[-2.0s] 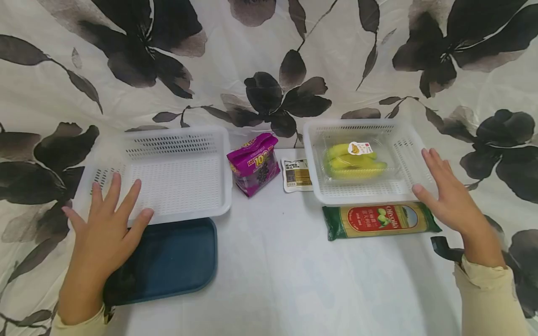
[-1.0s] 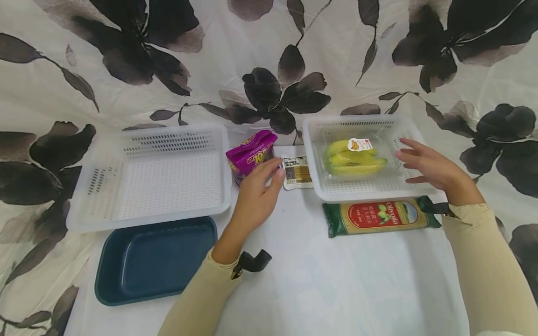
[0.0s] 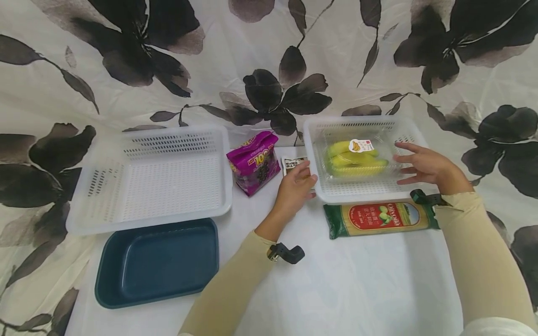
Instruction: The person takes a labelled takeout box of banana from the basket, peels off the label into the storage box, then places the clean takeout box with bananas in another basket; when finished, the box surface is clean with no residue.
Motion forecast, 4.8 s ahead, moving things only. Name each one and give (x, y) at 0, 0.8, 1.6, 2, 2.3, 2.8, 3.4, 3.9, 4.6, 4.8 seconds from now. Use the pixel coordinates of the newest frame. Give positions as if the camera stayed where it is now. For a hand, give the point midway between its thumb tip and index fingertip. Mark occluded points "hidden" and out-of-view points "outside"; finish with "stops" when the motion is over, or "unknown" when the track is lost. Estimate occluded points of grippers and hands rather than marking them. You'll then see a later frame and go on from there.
clear plastic box of bananas: (356, 154) (356, 155) (355, 154) (357, 154) (360, 152) (364, 151) (364, 159) (363, 172) (354, 191) (350, 205)
white banana label sticker: (361, 146) (362, 146) (358, 144) (360, 143) (364, 139) (368, 138) (368, 148) (368, 164) (359, 183) (354, 197)
right hand: (385, 150) (383, 151) (381, 149) (384, 148) (390, 146) (395, 146) (398, 156) (398, 167) (391, 183) (385, 192)

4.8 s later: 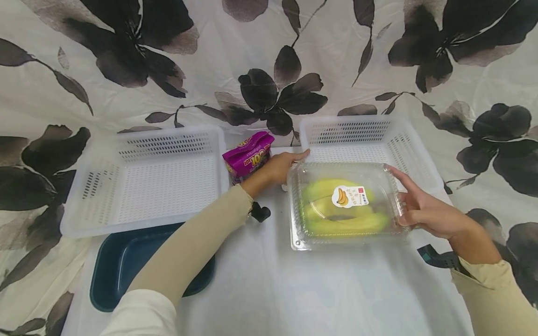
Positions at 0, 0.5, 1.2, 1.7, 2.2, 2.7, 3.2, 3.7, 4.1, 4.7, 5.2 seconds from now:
clear plastic box of bananas: (346, 204) (325, 245) (299, 253) (288, 249) (282, 245) stops
white banana label sticker: (350, 196) (330, 235) (301, 246) (288, 241) (282, 237) stops
left hand: (302, 163) (302, 161) (302, 160) (301, 161) (302, 161) (302, 161) (302, 162) (279, 179) (253, 215) (252, 240) (250, 238)
right hand: (381, 191) (362, 219) (332, 230) (318, 227) (312, 225) (311, 224) (311, 227) (316, 218) (291, 216) (264, 229) (266, 228)

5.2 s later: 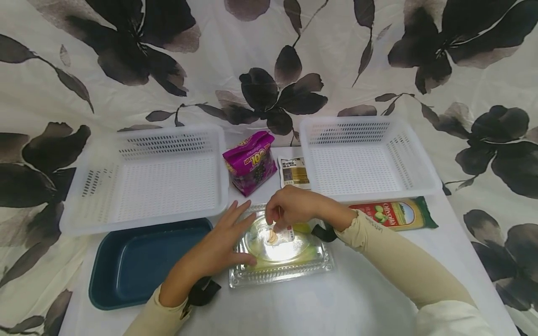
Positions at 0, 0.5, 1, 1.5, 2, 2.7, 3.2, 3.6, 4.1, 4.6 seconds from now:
white banana label sticker: (279, 235) (278, 236) (279, 236) (279, 235) (280, 234) (280, 230) (278, 233) (271, 226) (246, 224) (207, 227)
left hand: (250, 237) (250, 237) (250, 238) (251, 238) (251, 238) (251, 238) (251, 237) (245, 236) (173, 226) (88, 234)
right hand: (266, 228) (266, 227) (267, 228) (268, 226) (268, 226) (268, 223) (265, 222) (265, 224) (242, 220) (203, 222)

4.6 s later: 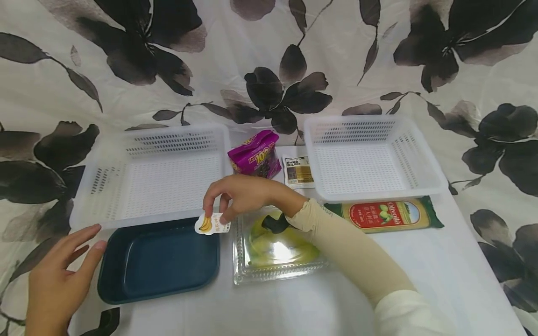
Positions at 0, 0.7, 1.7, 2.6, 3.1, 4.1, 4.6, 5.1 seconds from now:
white banana label sticker: (213, 224) (162, 249) (152, 270) (159, 265) (160, 264) stops
left hand: (97, 230) (102, 237) (108, 239) stops
right hand: (209, 219) (160, 247) (147, 264) (151, 259) (156, 260) (159, 261) (150, 267) (211, 218)

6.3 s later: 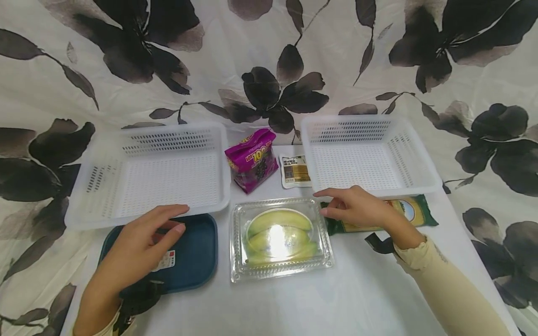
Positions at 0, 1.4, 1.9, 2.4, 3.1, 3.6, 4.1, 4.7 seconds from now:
clear plastic box of bananas: (281, 238) (281, 239) (280, 239) (265, 215) (188, 172) (158, 158) (156, 171) hidden
left hand: (181, 217) (238, 227) (233, 224) (207, 201) (120, 160) (96, 154) (103, 164) unknown
right hand: (309, 205) (307, 211) (309, 205) (298, 180) (230, 143) (193, 140) (186, 153) unknown

